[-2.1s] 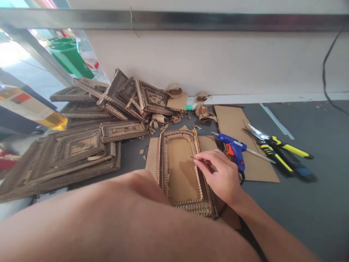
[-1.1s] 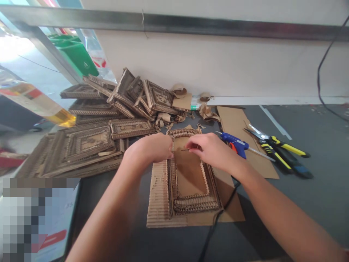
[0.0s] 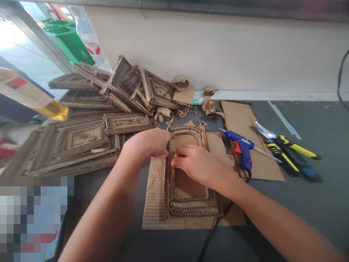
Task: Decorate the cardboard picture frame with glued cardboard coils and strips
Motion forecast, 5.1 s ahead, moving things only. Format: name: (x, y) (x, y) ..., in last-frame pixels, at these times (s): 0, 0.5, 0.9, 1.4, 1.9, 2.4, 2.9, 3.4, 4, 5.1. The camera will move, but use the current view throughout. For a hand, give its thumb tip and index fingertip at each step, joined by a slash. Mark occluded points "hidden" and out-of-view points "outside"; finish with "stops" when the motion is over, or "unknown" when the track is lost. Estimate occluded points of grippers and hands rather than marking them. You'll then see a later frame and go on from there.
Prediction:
small corrugated cardboard strip: hidden hidden (180, 153) (182, 152) (181, 151) (182, 141) (182, 139) (179, 142) (180, 145) (177, 144)
left hand: (163, 153)/(161, 156) (161, 154)/(159, 159) (162, 155)/(159, 160) (174, 150)/(162, 154) (166, 146)/(166, 146) (176, 137)/(178, 135) (173, 139)/(179, 136) (172, 138)/(177, 139) (170, 139)/(175, 142) (172, 139)/(175, 141)
right hand: (175, 163)/(175, 166) (175, 171)/(175, 169) (170, 183)/(172, 171) (189, 154)/(186, 155) (188, 151)/(187, 151) (190, 143)/(191, 143) (188, 142)/(186, 140) (185, 144)/(185, 147) (189, 146)/(186, 147) unknown

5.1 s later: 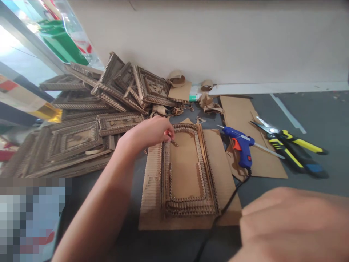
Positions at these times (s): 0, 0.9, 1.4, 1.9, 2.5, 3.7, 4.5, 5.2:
small corrugated cardboard strip: (174, 143) (165, 132) (183, 138) (189, 134) (189, 131) (194, 127) (192, 127) (193, 124)
left hand: (168, 138)/(171, 140) (164, 131)/(168, 133) (173, 135)/(178, 138) (180, 135)/(185, 137) (181, 129)/(183, 131) (193, 130)/(192, 126) (190, 126)/(191, 126) (189, 123)/(192, 123)

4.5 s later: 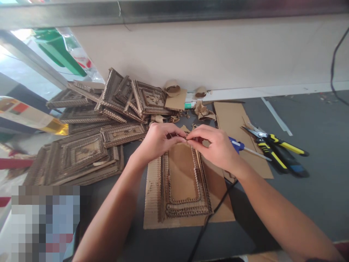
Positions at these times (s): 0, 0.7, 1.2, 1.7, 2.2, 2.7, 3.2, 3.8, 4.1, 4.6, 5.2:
small corrugated cardboard strip: (187, 140) (187, 137) (192, 135) (190, 138) (189, 151) (193, 139) (192, 137) (189, 141) (188, 142) (191, 136) (194, 130)
left hand: (185, 139)/(186, 138) (184, 136)/(187, 136) (190, 137)/(189, 136) (191, 139)/(188, 139) (194, 153)/(188, 153) (191, 137)/(191, 140) (197, 138)/(189, 136) (189, 142)/(186, 141) (190, 143)/(185, 143) (195, 136)/(187, 137) (192, 130)/(192, 131)
right hand: (190, 142)/(187, 142) (189, 139)/(186, 139) (192, 137)/(194, 135) (192, 139)/(194, 139) (190, 151)/(191, 149) (194, 141)/(196, 141) (196, 139)/(194, 138) (193, 142)/(191, 143) (192, 143)/(190, 144) (196, 139)/(192, 140) (198, 133)/(196, 134)

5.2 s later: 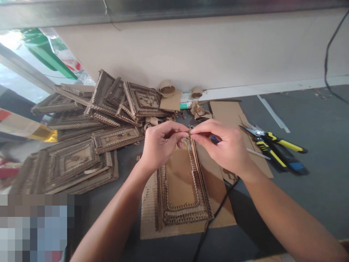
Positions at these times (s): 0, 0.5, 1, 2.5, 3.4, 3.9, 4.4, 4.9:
small corrugated cardboard strip: (190, 132) (187, 136) (191, 131) (191, 153) (193, 150) (194, 144) (194, 141) (190, 138)
left hand: (188, 132)/(187, 133) (185, 134)/(187, 134) (189, 134)/(190, 132) (191, 154)/(189, 154) (201, 153)/(185, 140) (199, 149)/(192, 145) (198, 143)/(193, 139) (195, 139)/(189, 139)
right hand: (194, 136)/(192, 137) (191, 138)/(189, 139) (192, 133)/(191, 133) (190, 161)/(194, 154) (195, 157)/(195, 154) (194, 155)/(200, 146) (194, 143)/(197, 144) (192, 139)/(191, 141)

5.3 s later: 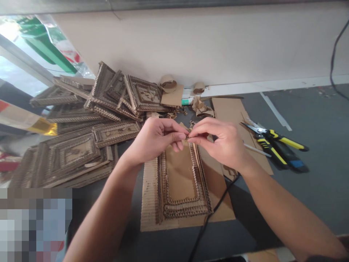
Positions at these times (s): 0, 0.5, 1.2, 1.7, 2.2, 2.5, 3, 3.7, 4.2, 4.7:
small corrugated cardboard strip: (187, 137) (191, 144) (194, 131) (194, 137) (193, 144) (191, 149) (191, 146) (182, 151) (173, 157) (175, 161)
blue hot glue gun: (235, 164) (235, 164) (235, 164) (235, 164) (235, 164) (235, 164) (235, 164) (235, 164) (231, 143) (225, 136)
left hand: (191, 136)/(189, 137) (196, 143)/(187, 140) (201, 131)/(193, 133) (195, 141)/(192, 135) (195, 148)/(193, 142) (192, 153)/(192, 148) (189, 149)/(194, 146) (182, 156)/(183, 151) (175, 160)/(174, 156) (177, 165)/(174, 159)
right hand: (190, 139)/(190, 140) (190, 147)/(193, 145) (195, 137)/(199, 132) (193, 141)/(197, 137) (191, 149)/(198, 138) (188, 154)/(195, 143) (189, 154)/(194, 138) (207, 145)/(207, 137) (223, 151)/(239, 160) (219, 150)/(224, 149)

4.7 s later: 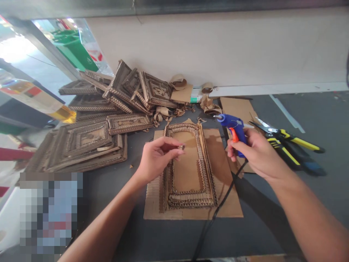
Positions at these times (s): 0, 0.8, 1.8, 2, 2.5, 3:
small corrugated cardboard strip: (182, 148) (199, 160) (204, 160) (204, 161) (203, 161) (199, 162)
blue hot glue gun: (234, 127) (234, 149) (241, 153) (240, 154) (236, 157) (230, 159)
left hand: (184, 152)/(181, 147) (199, 161)/(195, 161) (202, 166)/(204, 165) (201, 165)/(202, 163) (199, 163)/(199, 160) (199, 165)/(196, 163)
right hand: (227, 141)/(232, 141) (202, 164)/(212, 158) (206, 162)/(219, 155) (206, 162)/(219, 155) (204, 163)/(216, 155) (202, 166)/(213, 159)

